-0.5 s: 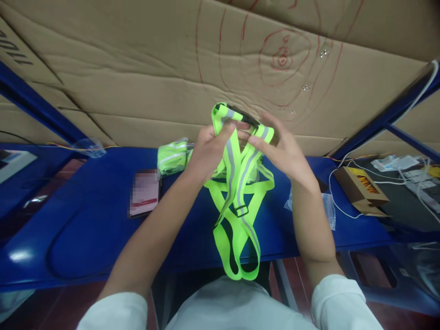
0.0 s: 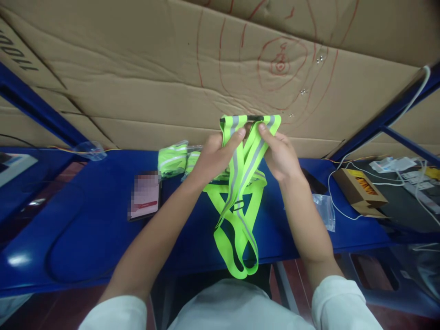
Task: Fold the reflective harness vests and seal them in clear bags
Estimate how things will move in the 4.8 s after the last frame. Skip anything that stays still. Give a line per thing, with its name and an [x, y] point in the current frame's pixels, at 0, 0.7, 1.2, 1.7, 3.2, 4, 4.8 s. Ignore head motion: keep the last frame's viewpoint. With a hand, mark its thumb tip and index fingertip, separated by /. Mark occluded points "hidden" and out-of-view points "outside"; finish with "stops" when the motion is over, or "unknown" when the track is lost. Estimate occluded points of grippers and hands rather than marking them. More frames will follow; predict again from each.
neon green reflective harness vest: [241, 183] [240, 193] [240, 193] [234, 199] [237, 187] [245, 174] [239, 188]
left hand: [248, 130]/[249, 139] [258, 168]/[257, 154] [257, 178]/[259, 163] [251, 180]/[253, 167] [261, 182]/[263, 182] [262, 183]/[265, 180] [258, 187]/[264, 178]
right hand: [257, 123]/[246, 132] [256, 134]/[251, 146] [256, 132]/[253, 139] [237, 170]/[231, 146] [251, 139]/[247, 143] [254, 135]/[251, 135] [238, 169]/[234, 150]

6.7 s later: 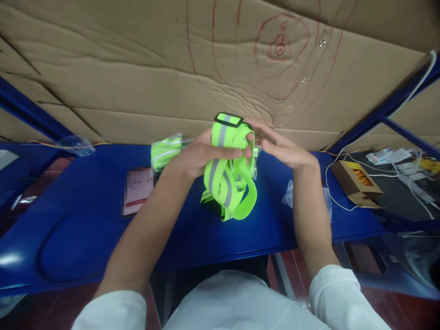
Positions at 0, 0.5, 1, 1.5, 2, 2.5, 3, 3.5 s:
neon green reflective harness vest: [229, 170] [206, 183] [235, 168] [234, 179] [238, 176] [234, 182] [235, 185] [239, 185]
left hand: [249, 157]/[250, 142] [212, 197]/[225, 185] [224, 141]/[219, 129] [215, 139]/[231, 128] [230, 141]/[241, 105] [232, 146]/[236, 138] [227, 139]/[229, 130] [236, 152]/[239, 142]
right hand: [257, 149]/[241, 130] [241, 177]/[233, 163] [250, 141]/[233, 156] [261, 191]/[235, 176] [251, 140]/[255, 127] [251, 146]/[250, 134] [231, 160]/[226, 131] [247, 155]/[237, 137]

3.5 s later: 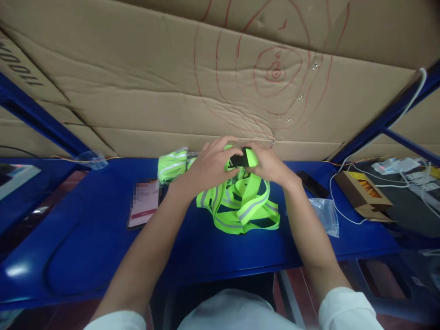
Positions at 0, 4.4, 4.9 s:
neon green reflective harness vest: [241, 197] [236, 183] [233, 194]
right hand: [248, 167]/[239, 150] outside/[417, 182] [372, 199]/[371, 182]

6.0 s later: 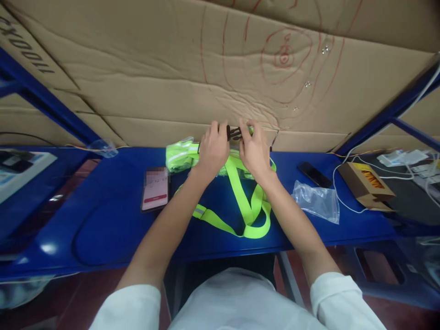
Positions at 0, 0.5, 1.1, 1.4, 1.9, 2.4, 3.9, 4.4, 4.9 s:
neon green reflective harness vest: [237, 191] [239, 192] [237, 184] [237, 177] [242, 183] [242, 186] [241, 187] [238, 194] [236, 192]
left hand: [223, 139]/[226, 123] [228, 142]/[227, 119] [242, 142]/[245, 105] [249, 137]/[237, 79] [254, 131]/[253, 116] [252, 130]/[251, 127] [254, 148]/[251, 130] [258, 160]/[255, 140] [252, 138]/[246, 123]
right hand: [245, 140]/[237, 122] [248, 138]/[242, 119] [241, 157]/[245, 111] [243, 147]/[241, 133] [253, 116]/[247, 118] [244, 128]/[246, 132] [241, 137]/[233, 114] [236, 155]/[232, 127] [242, 146]/[239, 117]

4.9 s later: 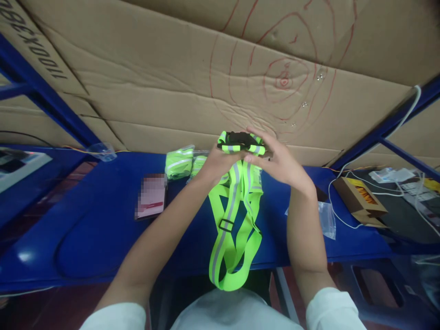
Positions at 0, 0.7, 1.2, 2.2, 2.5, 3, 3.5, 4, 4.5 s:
neon green reflective harness vest: [236, 204] [239, 206] [244, 203] [250, 199] [251, 202] [250, 198] [244, 198] [238, 199] [237, 200]
left hand: [254, 152]/[248, 137] [265, 170]/[263, 161] [267, 164]/[263, 163] [272, 169]/[269, 164] [272, 175]/[274, 170] [272, 167]/[265, 158] [268, 179]/[264, 184] [258, 189]/[262, 181] [257, 147]/[254, 153]
right hand: [245, 159]/[243, 132] [251, 144]/[244, 129] [262, 135]/[257, 123] [275, 135]/[270, 128] [268, 141]/[259, 133] [263, 136]/[258, 123] [271, 138]/[270, 152] [268, 142]/[268, 141] [264, 139]/[256, 132]

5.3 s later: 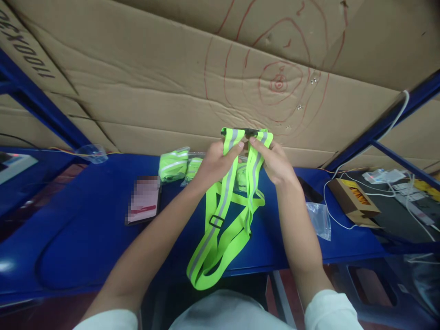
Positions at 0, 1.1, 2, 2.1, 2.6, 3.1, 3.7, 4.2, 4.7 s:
neon green reflective harness vest: [232, 202] [228, 204] [226, 204] [230, 200] [226, 199] [221, 197] [237, 184] [230, 185] [252, 167]
left hand: [247, 142]/[247, 147] [253, 175]/[253, 163] [254, 175]/[252, 168] [259, 177]/[259, 175] [256, 189]/[256, 189] [254, 181]/[251, 185] [258, 190]/[263, 188] [252, 186]/[252, 186] [258, 188]/[257, 174]
right hand: [248, 137]/[244, 141] [248, 142]/[252, 154] [236, 156]/[237, 147] [246, 149]/[247, 151] [251, 146]/[246, 162] [234, 165]/[226, 159] [252, 145]/[241, 152] [230, 178]/[228, 146] [264, 136]/[267, 135]

